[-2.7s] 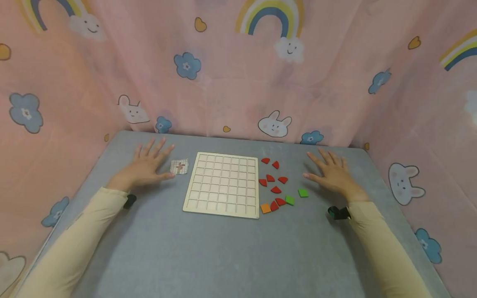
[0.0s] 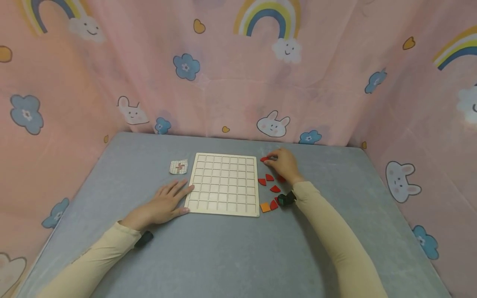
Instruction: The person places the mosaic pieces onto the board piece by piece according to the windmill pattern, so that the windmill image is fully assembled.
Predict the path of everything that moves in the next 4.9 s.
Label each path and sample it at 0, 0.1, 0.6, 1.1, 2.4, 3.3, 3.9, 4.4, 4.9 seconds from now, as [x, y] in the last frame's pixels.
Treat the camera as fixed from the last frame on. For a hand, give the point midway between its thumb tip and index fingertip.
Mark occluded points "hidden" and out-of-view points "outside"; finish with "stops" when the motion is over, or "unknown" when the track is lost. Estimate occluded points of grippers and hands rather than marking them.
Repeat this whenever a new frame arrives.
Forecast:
red quarter-circle mosaic piece: [264, 159] [263, 158] [256, 158] [247, 159] [227, 164] stops
right hand: [273, 159] [272, 158] [265, 157] [254, 158] [234, 163] stops

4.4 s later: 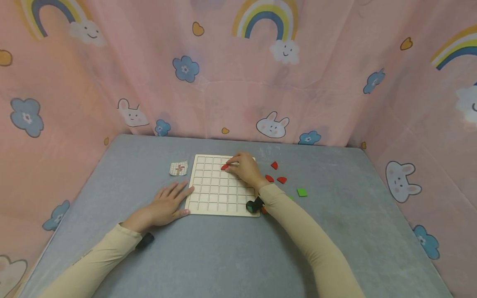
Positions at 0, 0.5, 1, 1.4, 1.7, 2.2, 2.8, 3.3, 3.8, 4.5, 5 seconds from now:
right hand: [232, 166] [233, 166] [233, 166] [233, 166] [235, 164] [254, 159] [269, 176] [270, 182] [270, 182] [270, 181] [267, 178]

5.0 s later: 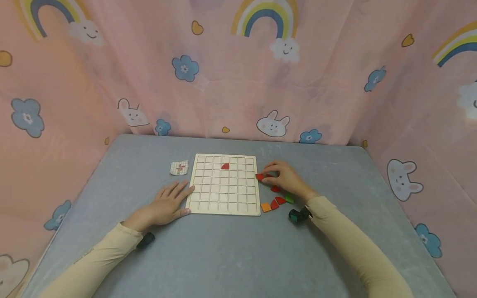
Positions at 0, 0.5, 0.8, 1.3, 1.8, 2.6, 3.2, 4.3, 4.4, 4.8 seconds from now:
red quarter-circle mosaic piece: [259, 177] [243, 172] [232, 172] [225, 172] stops
right hand: [268, 177] [251, 173] [240, 172] [233, 172] stops

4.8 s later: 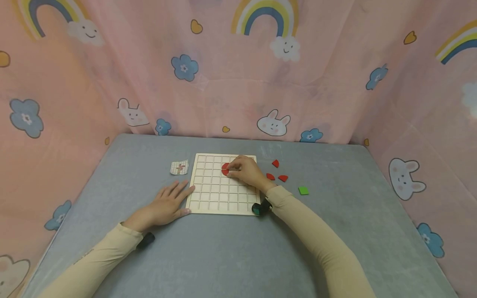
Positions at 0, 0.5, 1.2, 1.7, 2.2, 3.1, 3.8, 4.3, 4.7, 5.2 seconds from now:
red quarter-circle mosaic piece: [271, 176] [271, 176] [271, 176] [271, 176] [270, 177] [270, 176] [270, 175] [263, 173] [250, 174] [239, 173]
right hand: [234, 171] [235, 171] [269, 167] [278, 175] [276, 177] [276, 177] [275, 176] [268, 173] [256, 173] [245, 173]

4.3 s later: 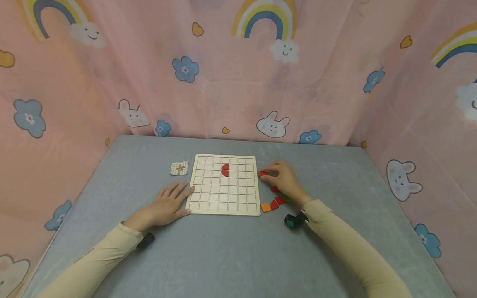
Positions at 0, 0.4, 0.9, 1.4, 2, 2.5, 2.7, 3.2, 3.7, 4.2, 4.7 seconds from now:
red quarter-circle mosaic piece: [262, 174] [249, 175] [239, 173] [235, 174] stops
right hand: [267, 173] [255, 174] [244, 173] [241, 174] [240, 173] [241, 171] stops

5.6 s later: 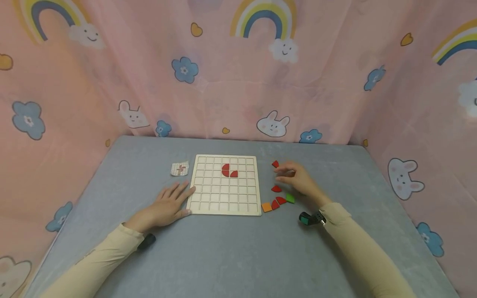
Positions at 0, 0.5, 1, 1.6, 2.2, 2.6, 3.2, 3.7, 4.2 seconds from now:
red quarter-circle mosaic piece: [281, 200] [281, 200] [281, 200] [281, 200] [280, 198] [278, 197] [272, 191] [266, 183] [259, 178]
right hand: [281, 174] [288, 188] [287, 200] [286, 200] [285, 199] [284, 197] [278, 191] [271, 183] [265, 179]

